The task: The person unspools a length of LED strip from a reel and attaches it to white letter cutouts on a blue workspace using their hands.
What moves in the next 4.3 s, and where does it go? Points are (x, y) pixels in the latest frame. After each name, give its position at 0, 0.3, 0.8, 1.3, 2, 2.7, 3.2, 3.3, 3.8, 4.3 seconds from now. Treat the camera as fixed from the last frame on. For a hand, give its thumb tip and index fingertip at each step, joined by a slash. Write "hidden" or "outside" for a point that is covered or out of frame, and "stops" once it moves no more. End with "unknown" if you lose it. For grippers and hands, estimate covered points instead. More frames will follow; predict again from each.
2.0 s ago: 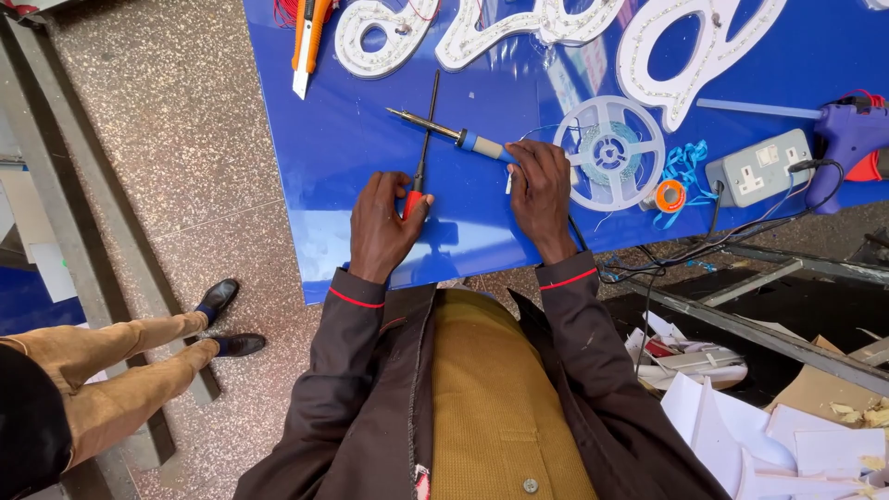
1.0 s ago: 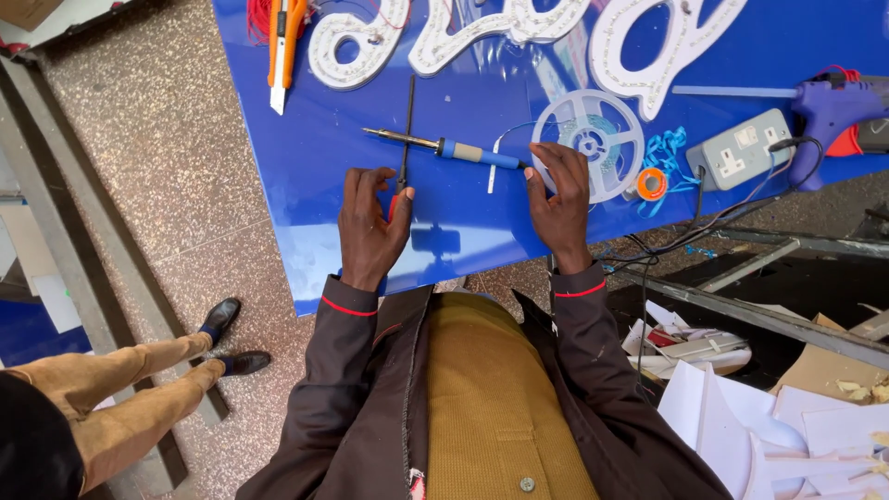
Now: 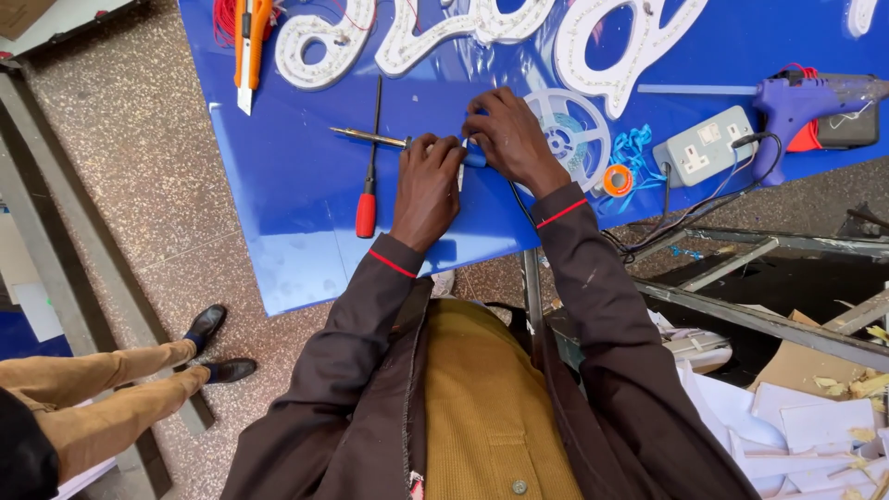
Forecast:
translucent plastic reel: (558, 140) (558, 140) (558, 140) (552, 144) (570, 138) (509, 138) (473, 164) (487, 190) (462, 280) (460, 253)
LED strip with blue backing: (464, 147) (466, 143) (473, 136) (522, 99) (645, 53) (727, 113) (597, 202) (595, 222) (537, 278) (569, 256)
left hand: (449, 170)/(463, 154) (452, 163)/(463, 154) (447, 175)/(463, 158) (449, 177)/(463, 162) (515, 167)/(503, 121) (495, 143)/(481, 110) (459, 190)/(440, 162) (467, 214)/(453, 188) (448, 303)/(446, 266) (453, 271)/(438, 236)
right hand: (472, 129)/(471, 136) (473, 127)/(473, 136) (480, 116)/(475, 124) (527, 86)/(525, 85) (641, 57)/(643, 41) (764, 109)/(763, 99) (589, 180)/(575, 161) (575, 200)/(548, 183) (511, 257)/(500, 239) (560, 229)/(555, 224)

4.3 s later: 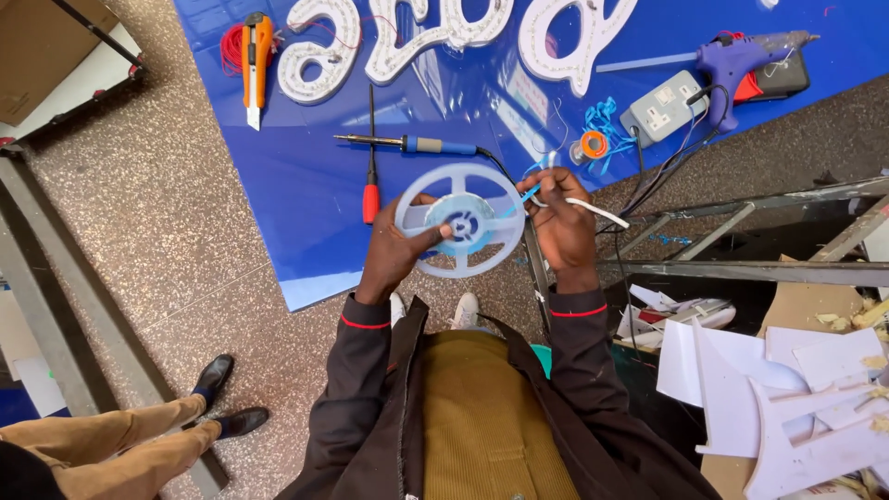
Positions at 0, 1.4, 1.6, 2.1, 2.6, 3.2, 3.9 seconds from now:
translucent plastic reel: (460, 222) (421, 146) (430, 140) (365, 126) (429, 139) (429, 149) (489, 180)
LED strip with blue backing: (558, 199) (478, 216) (478, 211) (604, 188) (509, 196) (593, 183) (556, 220)
left hand: (456, 232)/(438, 204) (430, 171)/(407, 152) (440, 164)/(411, 144) (377, 150)/(357, 135) (434, 165)/(412, 147) (428, 171)/(405, 153) (478, 194)/(475, 178)
right hand: (547, 180)/(542, 179) (452, 215)/(458, 233) (443, 213)/(459, 232) (634, 155)/(609, 168) (485, 187)/(470, 185) (577, 174)/(568, 180) (533, 199)/(525, 216)

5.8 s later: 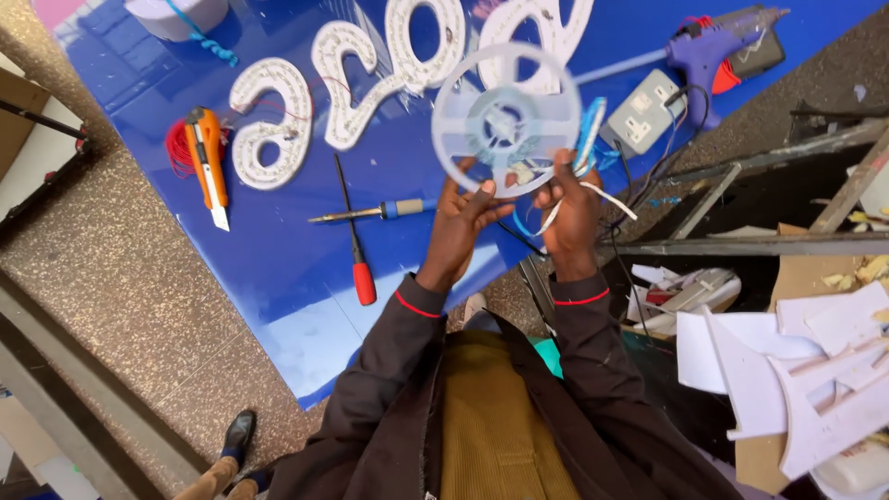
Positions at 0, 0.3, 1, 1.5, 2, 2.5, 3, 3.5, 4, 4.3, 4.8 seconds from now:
translucent plastic reel: (506, 122) (453, 120) (438, 137) stops
LED strip with blue backing: (581, 160) (524, 135) (516, 122) (498, 157) (526, 159) (587, 113) (604, 148) (548, 158) (591, 105) (620, 93) (588, 83)
left hand: (488, 184)/(472, 158) (451, 165)/(443, 153) (491, 191)/(495, 176) (494, 177)/(495, 153) (503, 164)/(503, 149) (564, 163)/(562, 138) (581, 263)/(566, 237) (569, 279)/(551, 259) (615, 169)/(611, 148) (615, 88)/(614, 74) (562, 77)/(554, 68)
right hand: (566, 155)/(559, 169) (504, 133)/(500, 150) (494, 132)/(502, 121) (492, 183)/(484, 166) (544, 150)/(540, 128) (582, 136)/(554, 118) (582, 155)/(583, 127) (566, 139)/(523, 137) (595, 117)/(569, 100) (618, 104)/(593, 88) (629, 101)/(602, 88)

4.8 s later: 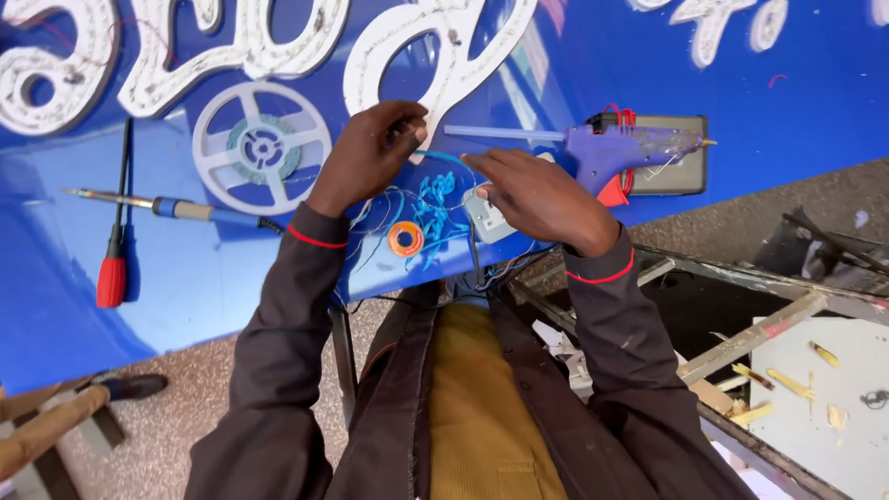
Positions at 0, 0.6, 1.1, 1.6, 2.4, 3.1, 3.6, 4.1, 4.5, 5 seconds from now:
white LED strip: (386, 35) (386, 35) (386, 35) (386, 35) (386, 35) outside (530, 6) outside outside outside
left hand: (420, 132)/(422, 116) (372, 152)/(373, 126) (401, 132)/(408, 103) (381, 129)/(390, 110) (387, 134)/(395, 119) (438, 83)/(439, 74) (509, 21)/(517, 39) outside outside outside
right hand: (480, 188)/(464, 161) (464, 158)/(454, 133) (479, 80)/(460, 73) (485, 76)/(470, 87) (480, 75)/(468, 84) outside/(536, 0) outside outside outside outside

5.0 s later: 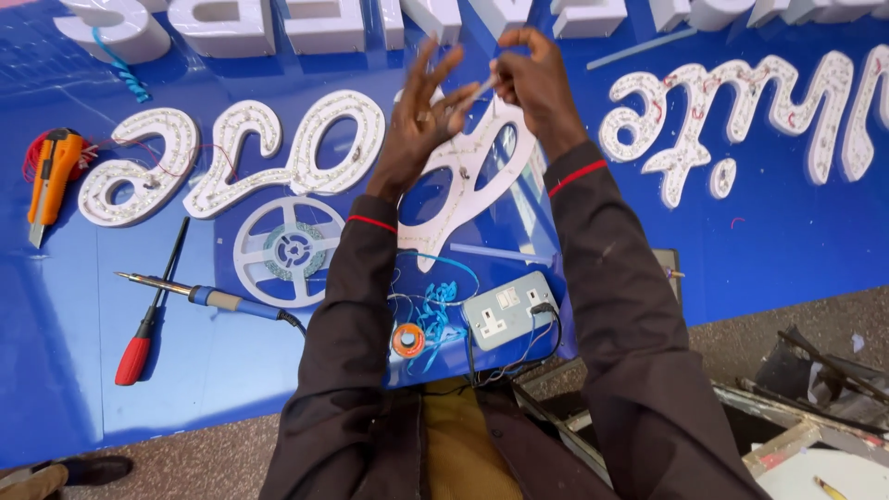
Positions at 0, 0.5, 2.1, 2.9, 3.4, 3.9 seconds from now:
white LED strip: (479, 92) (489, 143) (422, 115) (386, 130) (437, 155) (406, 199)
left hand: (463, 118)/(432, 38) (478, 147)/(497, 137) (411, 103)/(398, 86) (406, 209)/(413, 211) (429, 211)/(417, 206) (416, 197)/(416, 215)
right hand: (496, 60)/(500, 46) (499, 133)/(501, 120) (436, 112)/(456, 129) unknown

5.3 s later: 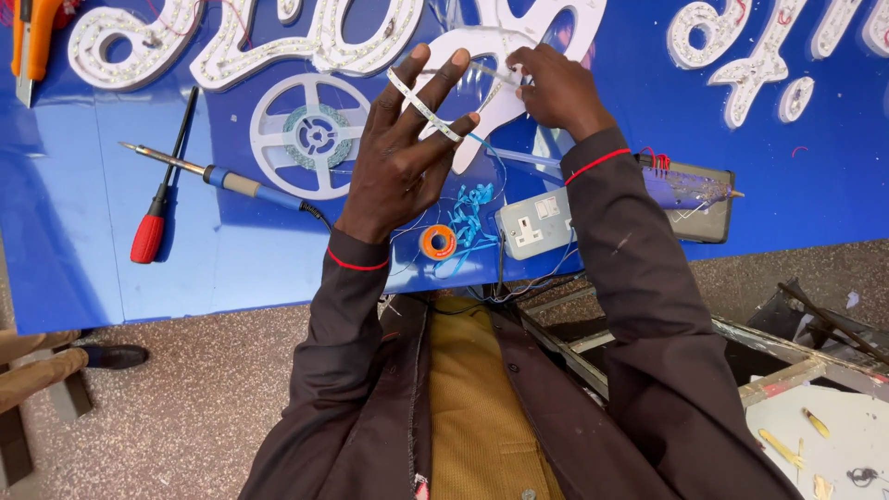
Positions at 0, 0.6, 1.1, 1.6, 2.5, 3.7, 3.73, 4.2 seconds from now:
white LED strip: (424, 106) (471, 184) (493, 209) (493, 182) (493, 147) stops
left hand: (459, 133)/(476, 124) (469, 213)/(490, 199) (470, 238)/(480, 211) (449, 256)/(462, 241) (498, 12)/outside outside outside outside
right hand: (521, 91)/(510, 69) outside/(588, 4) unknown

